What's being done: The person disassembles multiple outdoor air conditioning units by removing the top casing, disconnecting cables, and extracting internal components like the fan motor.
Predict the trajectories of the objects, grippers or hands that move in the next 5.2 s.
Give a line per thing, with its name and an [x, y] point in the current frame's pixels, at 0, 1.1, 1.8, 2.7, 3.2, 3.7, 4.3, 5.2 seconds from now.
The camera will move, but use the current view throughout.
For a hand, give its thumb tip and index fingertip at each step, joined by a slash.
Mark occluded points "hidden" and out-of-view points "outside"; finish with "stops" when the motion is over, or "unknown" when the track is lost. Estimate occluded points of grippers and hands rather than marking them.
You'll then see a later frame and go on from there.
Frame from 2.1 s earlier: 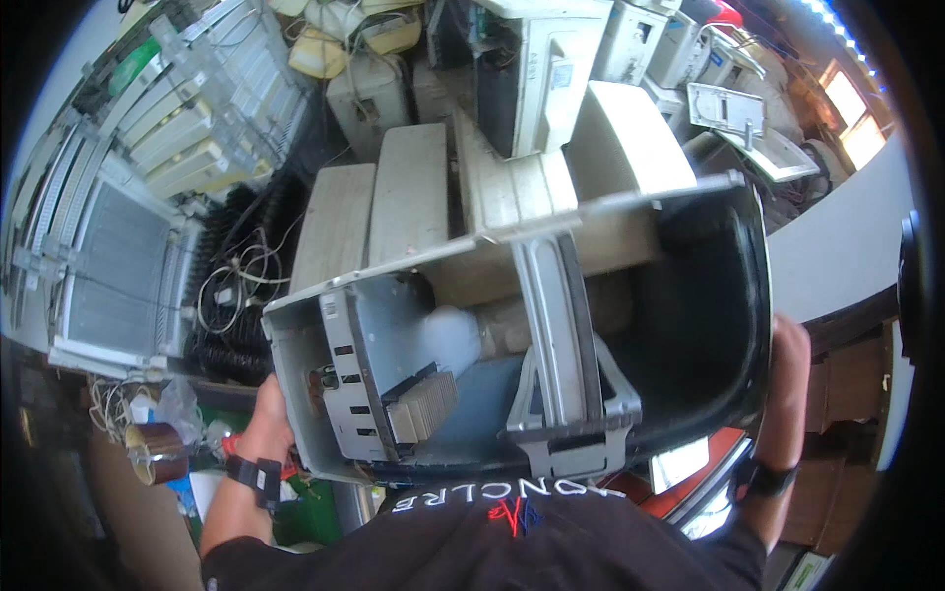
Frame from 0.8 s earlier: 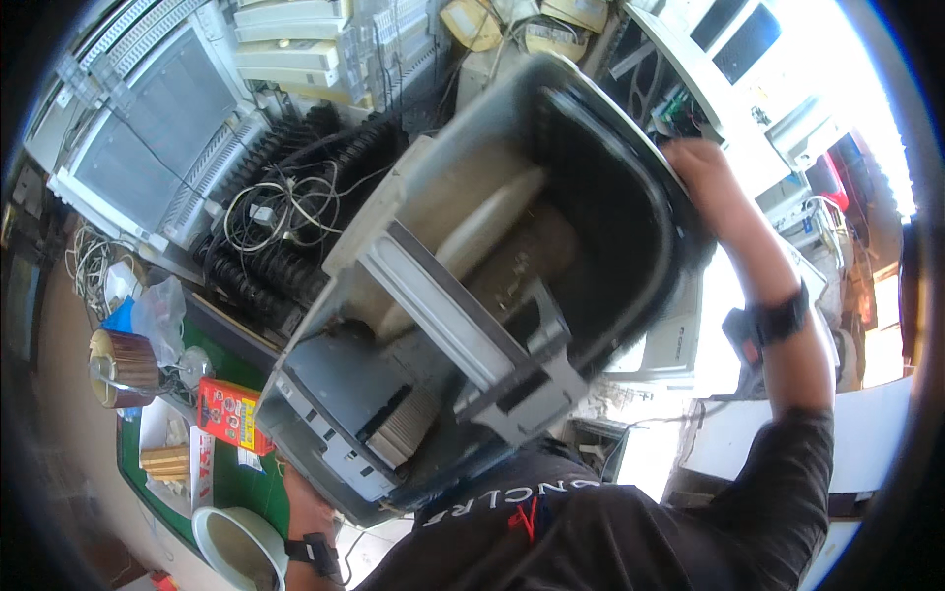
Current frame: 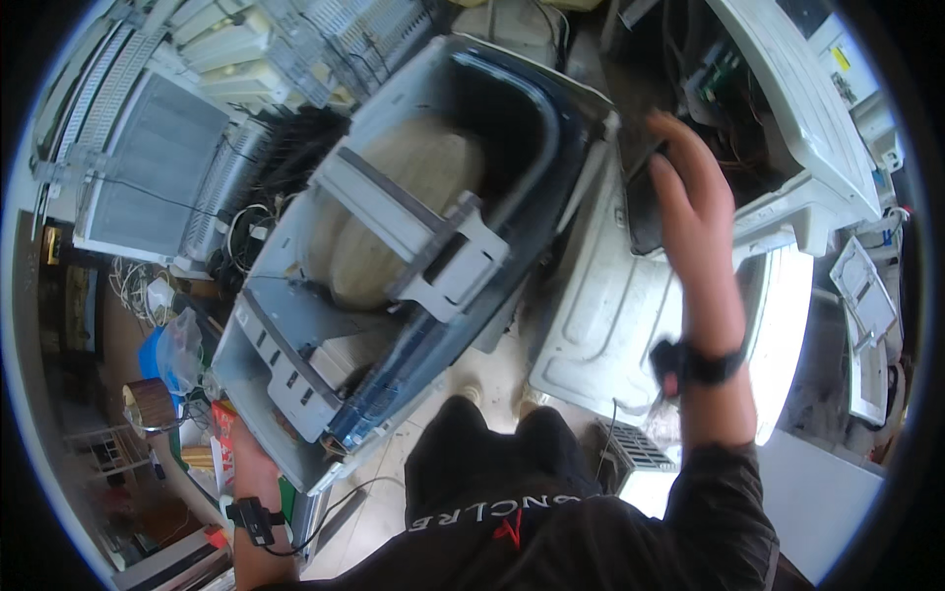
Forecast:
open air conditioner casing with dark blue coil: [406, 259] [384, 206] [399, 165] [386, 163] [392, 157] [369, 146] [362, 113] [351, 105]
left hand: [246, 397]/[263, 398] [263, 359]/[286, 346] [284, 262]/[311, 239] [262, 304]/[269, 287] [253, 251]/[272, 238] [225, 195]/[253, 192] [214, 178]/[224, 167] [262, 118]/[262, 126]
right hand: [660, 160]/[658, 123] [503, 195]/[507, 168] [549, 331]/[538, 326] [519, 355]/[515, 333] [484, 267]/[479, 253] [427, 259]/[416, 250] [482, 201]/[482, 194] [329, 141]/[331, 114]

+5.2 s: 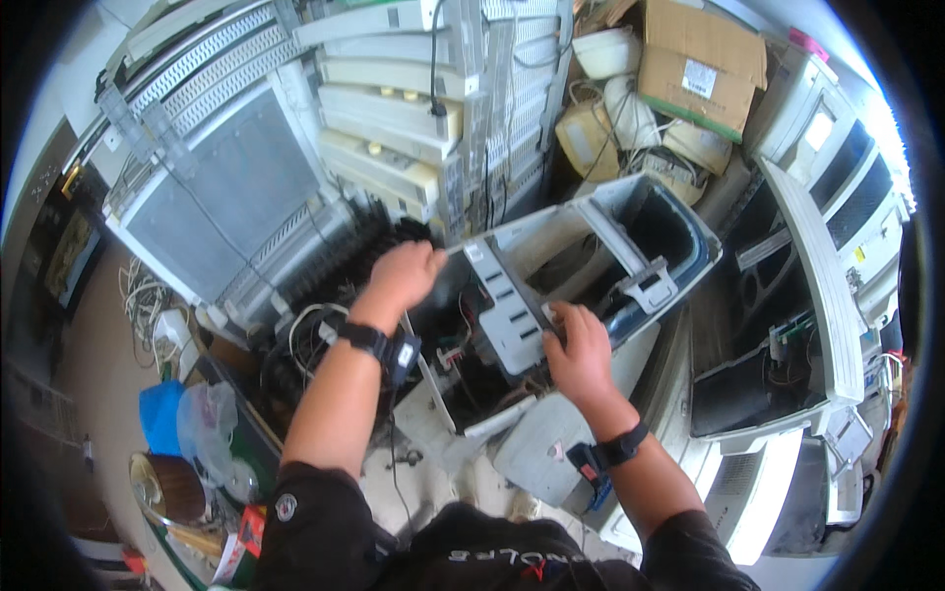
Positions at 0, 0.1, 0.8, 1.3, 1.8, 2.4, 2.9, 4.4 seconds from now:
open air conditioner casing with dark blue coil: [549, 295] [554, 291] [488, 305] [501, 289] [512, 300] [486, 307] [495, 290] [512, 343]
left hand: [438, 257]/[425, 261] [438, 266]/[427, 270] [360, 336]/[356, 338] [370, 304]/[366, 299] [365, 301]/[357, 298] [341, 321]/[337, 312] [301, 286]/[301, 281] [521, 582]/[518, 575]
right hand: [549, 338]/[556, 312] [552, 334]/[558, 306] [499, 364]/[499, 338] [509, 326]/[513, 308] [504, 353]/[507, 343] [497, 352]/[494, 341] [468, 341]/[465, 325] outside

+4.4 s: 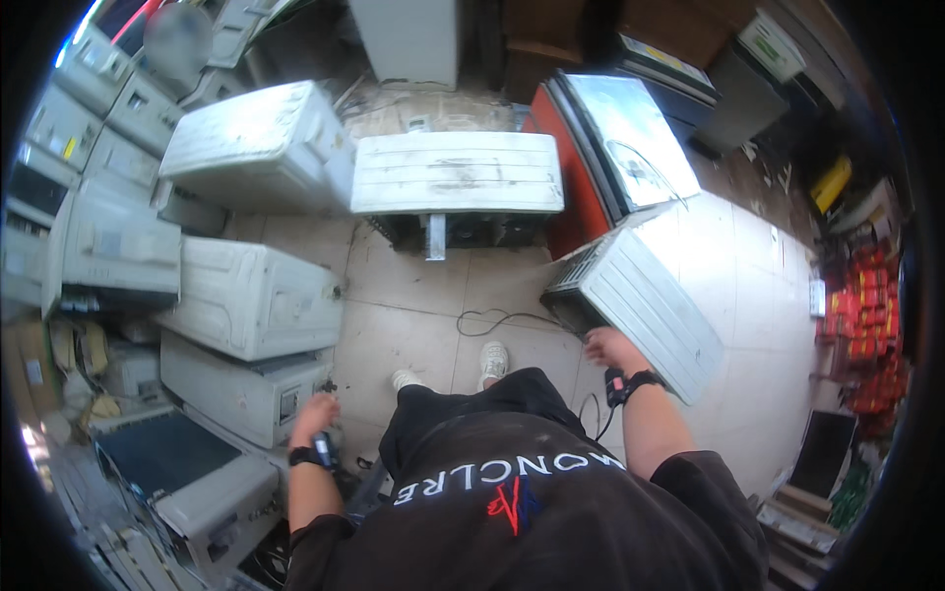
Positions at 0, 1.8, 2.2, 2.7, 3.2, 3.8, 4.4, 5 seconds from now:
round fan motor with cable: hidden hidden hidden hidden [602, 343] [602, 343] [597, 339] [583, 323]
left hand: [333, 404]/[334, 405] [495, 332]/[494, 335] [504, 370]/[500, 372] [509, 361]/[507, 362] [498, 356]/[501, 357] [522, 355]/[520, 362] [524, 408]/[515, 404] [513, 403]/[508, 401]
right hand: [591, 341]/[585, 336] [669, 306]/[663, 303] [571, 345]/[567, 344] [525, 331]/[520, 327] [508, 347]/[502, 343] [551, 356]/[544, 360] [583, 360]/[578, 361] [610, 354]/[605, 355]

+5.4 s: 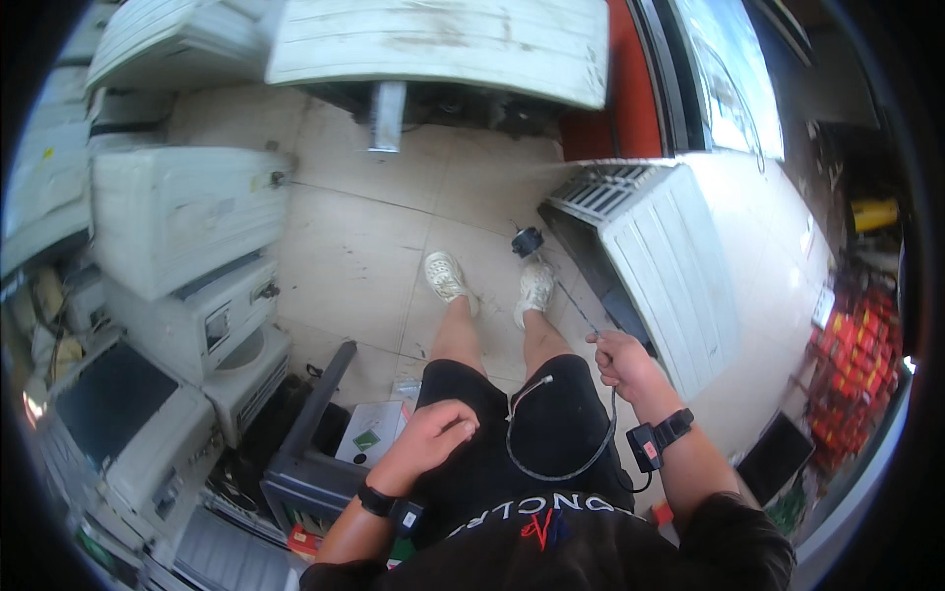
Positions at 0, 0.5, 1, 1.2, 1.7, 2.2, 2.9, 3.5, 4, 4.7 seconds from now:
round fan motor with cable: [527, 241] [415, 277] [475, 283] [557, 299] [626, 369] [678, 285] [672, 279] [669, 283] [667, 286] [714, 437]
left hand: [468, 425]/[468, 425] [374, 357]/[380, 355] [454, 306]/[439, 274] [517, 314]/[509, 309] [589, 354]/[583, 368] [648, 280]/[648, 294] [524, 301]/[515, 304] [697, 204]/[686, 196] [484, 299]/[477, 301] [696, 460]/[674, 355]
right hand: [600, 343]/[590, 342] [544, 457]/[537, 429] unknown

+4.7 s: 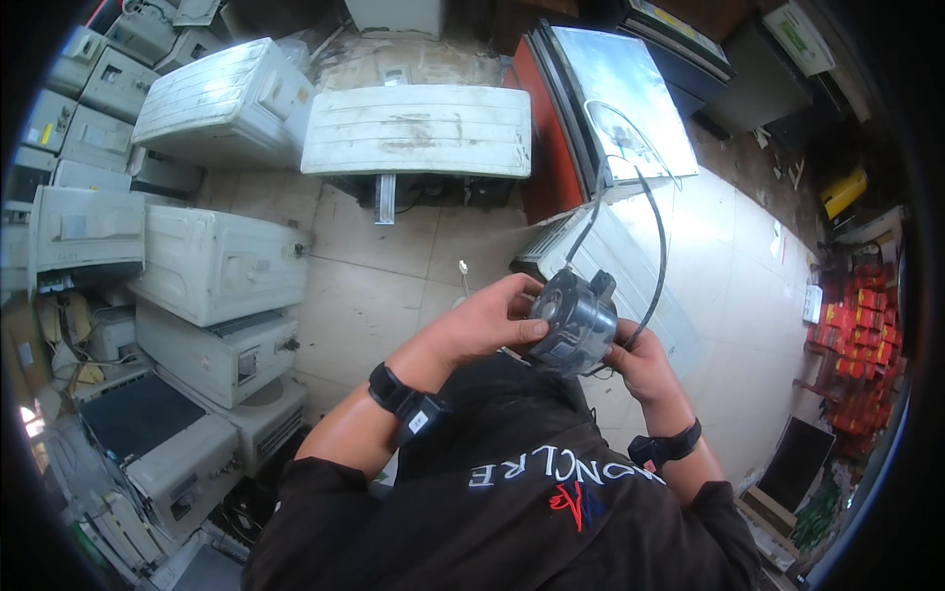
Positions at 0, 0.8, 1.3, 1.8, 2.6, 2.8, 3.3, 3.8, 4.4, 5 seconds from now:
round fan motor with cable: [571, 324] [492, 319] [476, 325] [468, 317] [488, 309] [497, 308] [558, 320] [562, 328] [618, 359] [677, 344]
left hand: [549, 326]/[548, 295] [450, 293]/[508, 287] [437, 294]/[492, 293] [435, 291]/[486, 288] [448, 279]/[499, 281] [460, 280]/[508, 280] [518, 296]/[551, 283] [492, 325]/[546, 298] [592, 361]/[589, 322] [681, 378]/[685, 312]
right hand: [598, 346]/[598, 350] [565, 323]/[581, 334] [536, 316]/[551, 310] [526, 306]/[549, 310] [541, 316]/[551, 301] [550, 311]/[557, 299] [612, 321]/[603, 292] [673, 306]/[668, 293] [687, 341]/[673, 323] [651, 321]/[632, 326]

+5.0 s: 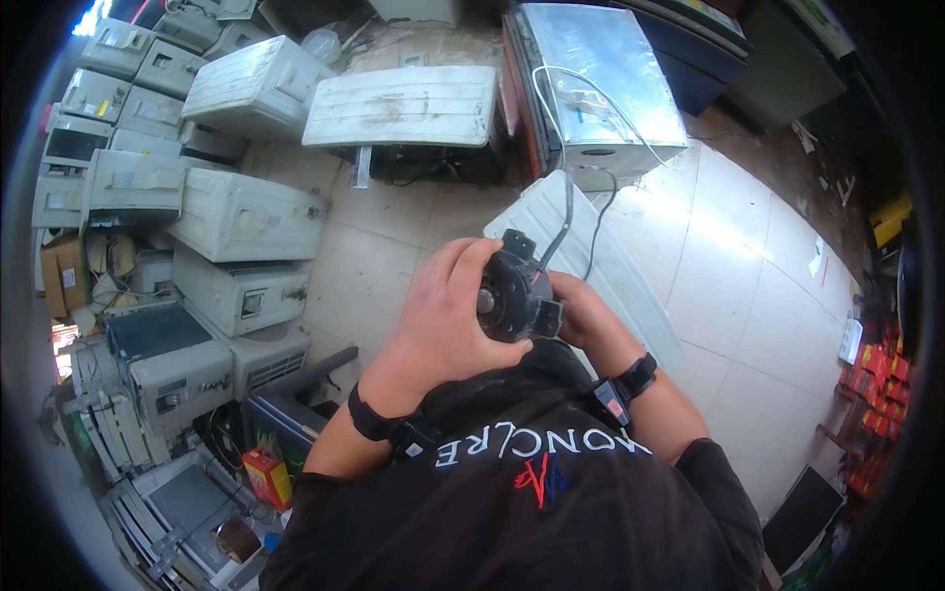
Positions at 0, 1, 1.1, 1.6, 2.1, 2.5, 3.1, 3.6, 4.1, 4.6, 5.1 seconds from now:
round fan motor with cable: [514, 293] [490, 286] [489, 284] [463, 276] [446, 280] [451, 285] [457, 284] [554, 292] [595, 269] [534, 210] [494, 191]
left hand: [516, 337]/[495, 244] [496, 331]/[476, 235] [495, 331]/[474, 234] [462, 306]/[446, 226] [423, 281]/[446, 241] [429, 287]/[453, 251] [426, 265]/[460, 252] [460, 265]/[476, 275] [542, 274]/[541, 242] [482, 237]/[493, 212] [425, 292]/[448, 288]
right hand: [532, 277]/[511, 280] [534, 253]/[514, 274] [532, 255]/[517, 280] [522, 272]/[516, 306] [506, 294]/[506, 301] [506, 291]/[519, 293] [514, 293]/[519, 290] [585, 306]/[586, 307] [616, 267]/[622, 275] [554, 206]/[570, 222] [506, 180]/[526, 194]

